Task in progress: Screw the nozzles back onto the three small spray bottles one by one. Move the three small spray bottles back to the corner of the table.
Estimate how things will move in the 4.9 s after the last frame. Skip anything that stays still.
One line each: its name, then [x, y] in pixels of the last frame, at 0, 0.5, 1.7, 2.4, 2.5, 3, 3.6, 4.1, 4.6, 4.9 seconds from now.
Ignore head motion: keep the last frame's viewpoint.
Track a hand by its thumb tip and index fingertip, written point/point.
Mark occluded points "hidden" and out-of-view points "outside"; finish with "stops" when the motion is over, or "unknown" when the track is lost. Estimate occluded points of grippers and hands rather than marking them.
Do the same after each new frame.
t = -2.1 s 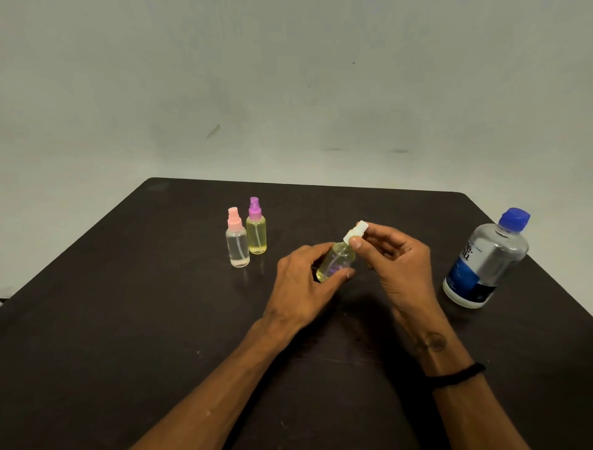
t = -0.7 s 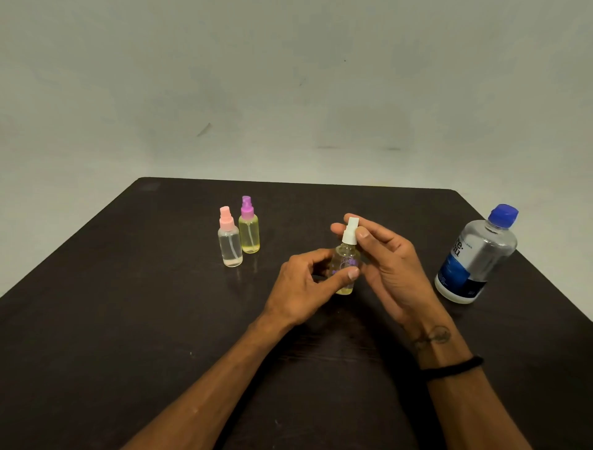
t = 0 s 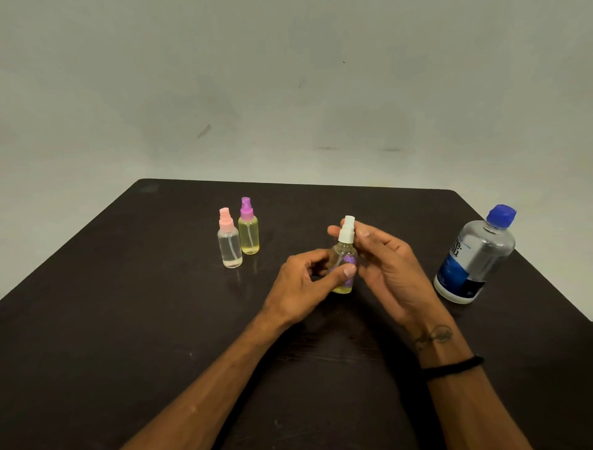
small spray bottle with white nozzle: [345, 257] [349, 261] [336, 258] [304, 260] [284, 262] [174, 243] [202, 216] [191, 172] [192, 167] [191, 165]
small spray bottle with purple nozzle: [248, 227] [248, 227] [248, 227] [248, 227] [248, 227] [248, 227] [247, 223] [227, 181] [212, 168] [207, 165]
left hand: [352, 265]/[349, 258] [356, 268]/[355, 261] [353, 273]/[339, 250] [322, 269]/[308, 255] [304, 274]/[292, 259] [191, 256]/[171, 229] [207, 225]/[201, 206] [195, 179]/[186, 168] [196, 172]/[189, 163] [194, 172]/[182, 164]
right hand: [362, 234]/[346, 224] [356, 238]/[352, 224] [348, 244]/[348, 229] [301, 240]/[317, 227] [286, 239]/[297, 228] [257, 248]/[266, 212] [246, 241]/[247, 221] [220, 193]/[230, 181] [206, 177]/[217, 167] [199, 173]/[213, 167]

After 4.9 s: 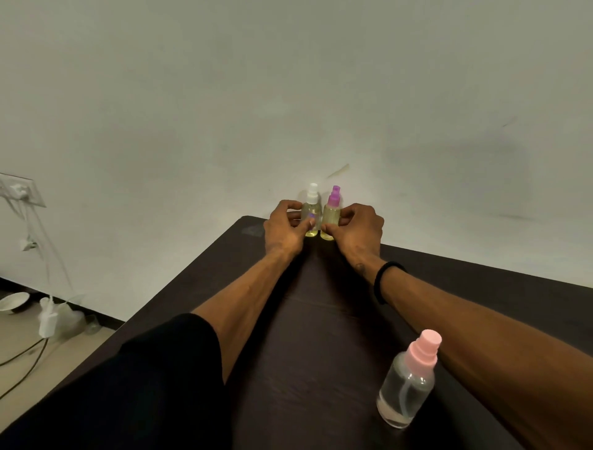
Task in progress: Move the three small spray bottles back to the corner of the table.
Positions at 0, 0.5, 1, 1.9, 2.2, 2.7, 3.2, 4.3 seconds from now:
small spray bottle with pink nozzle: [409, 380] [409, 380] [409, 380] [400, 333] [379, 274] [349, 217] [350, 218] [353, 220]
left hand: [313, 220]/[300, 207] [318, 222]/[290, 202] [320, 296]/[333, 293] [344, 346]/[348, 331] [309, 281]/[315, 279] [308, 237]/[293, 222] [311, 231]/[304, 223] outside
right hand: [320, 223]/[337, 217] [387, 276]/[375, 260] outside/[430, 339] [393, 349]/[408, 329] [375, 283]/[389, 270] [341, 223]/[356, 217] [342, 223]/[356, 220] outside

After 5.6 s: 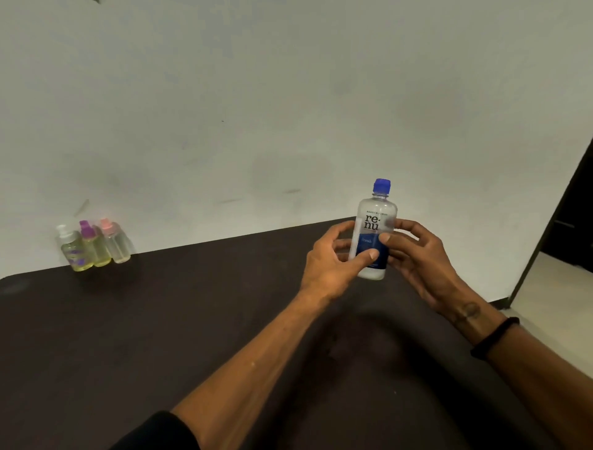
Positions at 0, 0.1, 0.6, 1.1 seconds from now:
large Renu bottle with blue cap: [374, 232] [371, 217] [340, 199] [342, 198]
left hand: [376, 251]/[353, 222] [376, 236]/[349, 210] [340, 215]/[326, 198] [342, 208]/[332, 198]
right hand: [384, 239]/[387, 223] [376, 226]/[381, 210] [342, 209]/[351, 200] [340, 211]/[348, 197]

